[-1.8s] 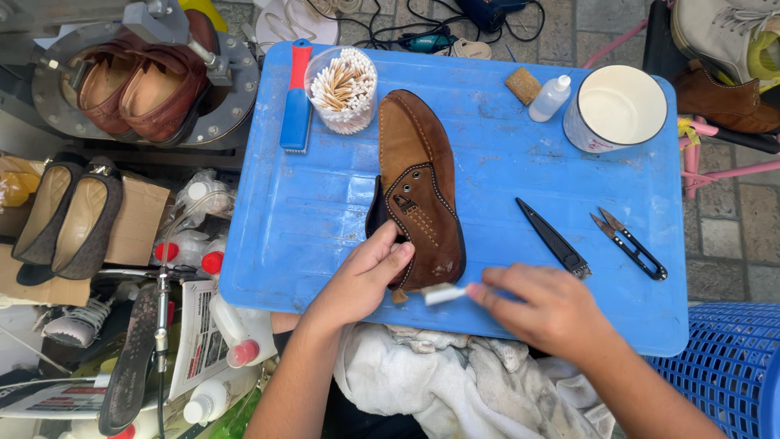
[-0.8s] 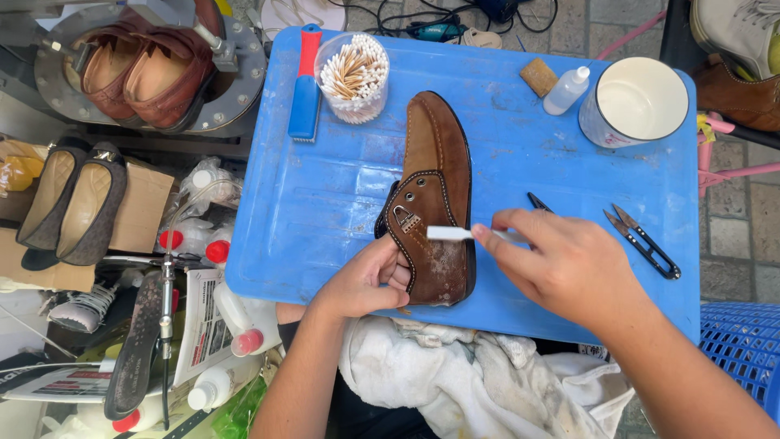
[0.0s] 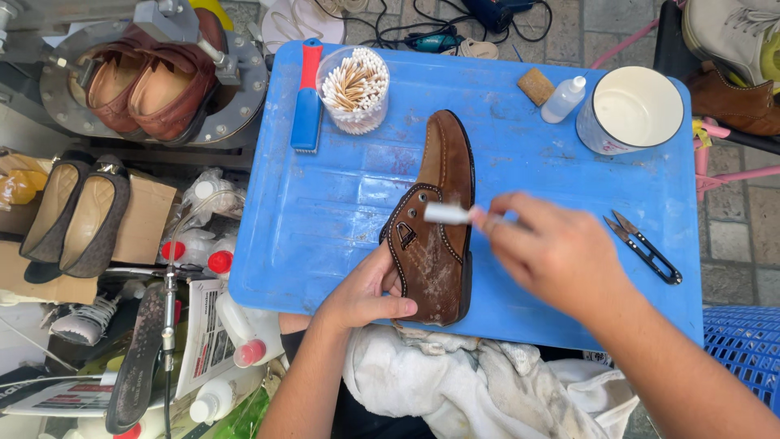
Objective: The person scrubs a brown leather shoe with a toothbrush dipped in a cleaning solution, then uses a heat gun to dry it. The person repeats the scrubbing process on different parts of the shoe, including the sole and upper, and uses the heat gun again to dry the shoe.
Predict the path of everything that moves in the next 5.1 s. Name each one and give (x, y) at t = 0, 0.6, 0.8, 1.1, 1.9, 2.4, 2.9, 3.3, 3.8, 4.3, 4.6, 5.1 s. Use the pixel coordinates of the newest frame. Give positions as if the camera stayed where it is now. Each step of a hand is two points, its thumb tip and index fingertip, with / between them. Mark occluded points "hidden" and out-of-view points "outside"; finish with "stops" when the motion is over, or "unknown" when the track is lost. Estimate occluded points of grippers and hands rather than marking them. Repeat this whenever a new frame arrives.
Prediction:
brown leather moccasin shoe: (436, 222) (438, 227) (436, 229) (440, 231) (427, 230) (427, 230) (437, 196) (441, 181) (441, 181) (441, 181) (436, 189) (421, 227)
white toothbrush: (475, 217) (497, 234) (491, 211) (486, 180) (615, 218) stops
metal air blow gun with red trigger and black nozzle: (169, 332) (169, 332) (169, 332) (169, 332) (169, 332) (155, 305) (167, 316) (136, 378) (268, 373) (526, 318) (541, 356) (516, 365)
left hand: (412, 310)/(419, 231) (410, 306)/(423, 243) (412, 309)/(423, 241) (414, 311)/(424, 240) (373, 282)/(359, 222) (166, 304)/(146, 302) (175, 299)/(163, 305) (156, 375)/(154, 377) (343, 332)/(329, 318) (458, 337)/(443, 295) (434, 237)/(428, 241) (415, 272)/(421, 234)
right hand: (495, 238)/(477, 218) (509, 249)/(494, 237) (503, 233)/(490, 217) (497, 204)/(481, 183) (629, 230)/(633, 220) (521, 240)/(547, 180) (461, 206)/(501, 152) (421, 259)/(442, 197) (285, 331)/(257, 339) (465, 313)/(443, 300) (496, 358)/(472, 339) (483, 369)/(452, 350)

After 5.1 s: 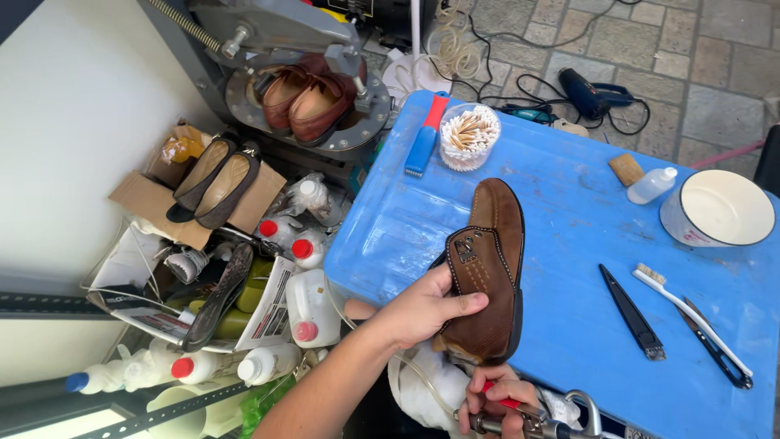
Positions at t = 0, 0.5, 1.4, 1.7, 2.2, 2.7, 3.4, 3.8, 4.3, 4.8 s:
brown leather moccasin shoe: (487, 271) (271, 216) (216, 221) (229, 227) (231, 232) (234, 242) (244, 235) (275, 242) (263, 245) (249, 260)
metal air blow gun with red trigger and black nozzle: (555, 429) (413, 341) (367, 332) (367, 329) (369, 333) (368, 333) (366, 327) (362, 331) (356, 342) (347, 332)
left hand: (482, 299)/(492, 270) (260, 243)/(249, 211) (228, 242)/(223, 227) (231, 245)/(230, 232) (227, 246)/(229, 236) (229, 249)/(227, 236) (243, 252)/(245, 237) (256, 260)/(261, 243) (248, 273)/(254, 259) (230, 274)/(212, 252)
right hand: (520, 420)/(492, 393) (411, 367)/(413, 363) (386, 358)/(407, 366) (386, 358)/(402, 362) (388, 359)/(410, 370) (391, 357)/(411, 363) (389, 354)/(412, 366) (384, 355)/(411, 370) (377, 365)/(396, 361) (364, 356)/(385, 364)

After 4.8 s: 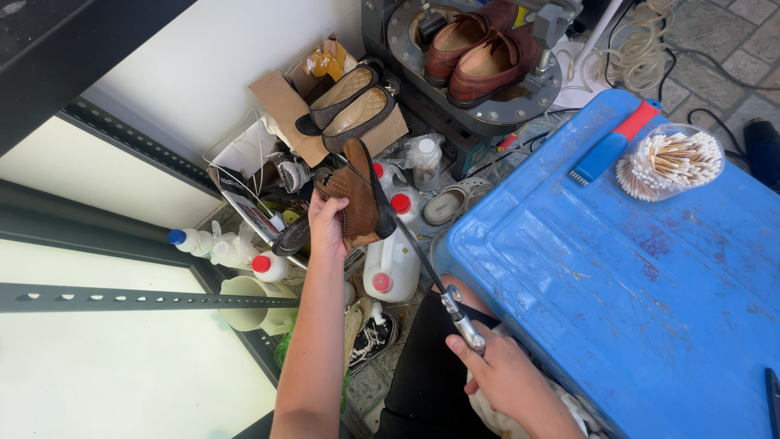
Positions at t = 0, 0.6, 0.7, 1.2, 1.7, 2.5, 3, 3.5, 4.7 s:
brown leather moccasin shoe: (357, 195) (340, 166) (341, 166) (354, 170) (357, 172) (362, 175) (361, 175) (345, 183) (341, 163)
metal air blow gun with red trigger and black nozzle: (455, 309) (448, 314) (448, 312) (452, 310) (453, 310) (457, 309) (440, 318) (432, 315) (433, 304)
left hand: (344, 201)/(335, 175) (347, 202)/(332, 179) (349, 204)/(334, 180) (357, 208)/(344, 186) (357, 208)/(347, 186) (359, 212)/(351, 189) (358, 211)/(348, 188) (341, 202)/(322, 180) (338, 178)/(321, 167)
right hand: (448, 336)/(458, 352) (442, 340)/(467, 374) (443, 339)/(467, 373) (447, 336)/(467, 361) (450, 335)/(470, 362) (453, 336)/(479, 368) (440, 351)/(456, 346) (451, 354)/(445, 349) (446, 338)/(453, 352)

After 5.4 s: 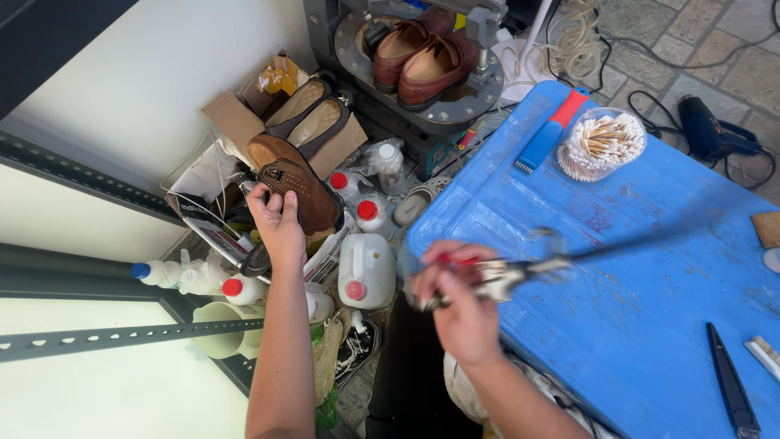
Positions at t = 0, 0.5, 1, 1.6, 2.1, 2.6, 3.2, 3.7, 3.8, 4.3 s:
brown leather moccasin shoe: (295, 184) (346, 214) (383, 212) (323, 308) (307, 251) (320, 219) (328, 219) (330, 221) (328, 221) (338, 229)
metal air blow gun with red trigger and black nozzle: (524, 271) (618, 290) (588, 271) (445, 259) (425, 312) (428, 332) (505, 232) (443, 259) (434, 267) (451, 253)
left hand: (291, 195)/(269, 184) (340, 224)/(347, 196) (390, 247)/(386, 221) (349, 336)/(345, 320) (301, 240)/(280, 217) (307, 216)/(293, 208) (309, 218)/(317, 209) (333, 226)/(321, 212) (330, 226)/(318, 213) (339, 235)/(320, 223)
right hand: (446, 279)/(460, 259) (546, 270)/(547, 234) (492, 278)/(480, 248) (433, 284)/(424, 311) (420, 345)/(424, 350) (437, 373)/(445, 365) (490, 270)/(460, 245) (447, 282)/(441, 299) (439, 284)/(437, 305) (443, 281)/(430, 282)

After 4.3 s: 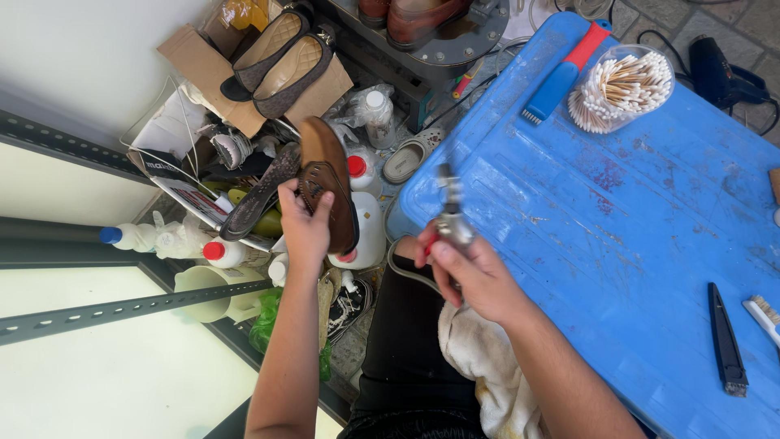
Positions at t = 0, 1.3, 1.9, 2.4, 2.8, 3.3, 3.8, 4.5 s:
brown leather moccasin shoe: (325, 185) (357, 321) (361, 323) (321, 234) (292, 156) (291, 147) (286, 140) (295, 150)
metal air blow gun with red trigger and black nozzle: (451, 210) (530, 188) (410, 244) (409, 247) (419, 243) (412, 273) (424, 269) (420, 270)
left hand: (327, 192)/(305, 178) (367, 354)/(402, 368) (381, 379)/(432, 391) (307, 259)/(328, 224) (294, 182)/(293, 141) (293, 162)/(282, 120) (292, 169)/(288, 126) (292, 177)/(251, 124)
right hand: (442, 241)/(427, 242) (504, 251)/(484, 190) (412, 295)/(393, 256) (425, 294)/(410, 278) (429, 282)/(420, 267) (424, 308)/(429, 310) (433, 304)/(441, 310) (432, 306)/(439, 313)

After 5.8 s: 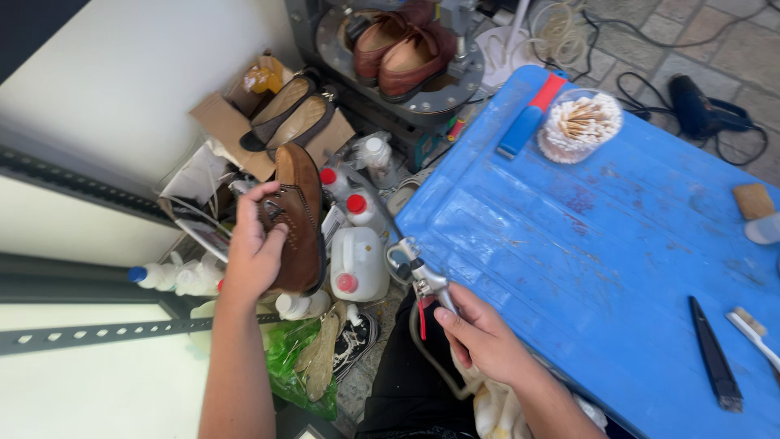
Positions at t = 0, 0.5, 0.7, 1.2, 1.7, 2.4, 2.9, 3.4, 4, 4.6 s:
brown leather moccasin shoe: (294, 219) (510, 195) (573, 227) (576, 241) (576, 241) (576, 241) (576, 241) (564, 254) (600, 264) (588, 262)
white toothbrush: (759, 341) (759, 341) (759, 341) (759, 341) (759, 341) (759, 341) outside outside outside outside
metal air blow gun with red trigger and black nozzle: (418, 271) (631, 323) (641, 330) (493, 241) (238, 212) (260, 239) hidden hidden hidden (362, 267)
left hand: (287, 226)/(280, 187) (491, 256)/(508, 240) (546, 269)/(562, 263) (475, 286)/(470, 245) (250, 213)/(257, 214) (277, 239)/(250, 245) (397, 205)/(402, 199) (491, 220)/(490, 210) (522, 305)/(542, 271) (526, 308)/(526, 227)
right hand: (440, 310)/(427, 299) (565, 311)/(556, 307) (568, 313)/(556, 308) (450, 285)/(448, 266) (427, 321)/(413, 289) (653, 310)/(650, 290) outside outside outside outside

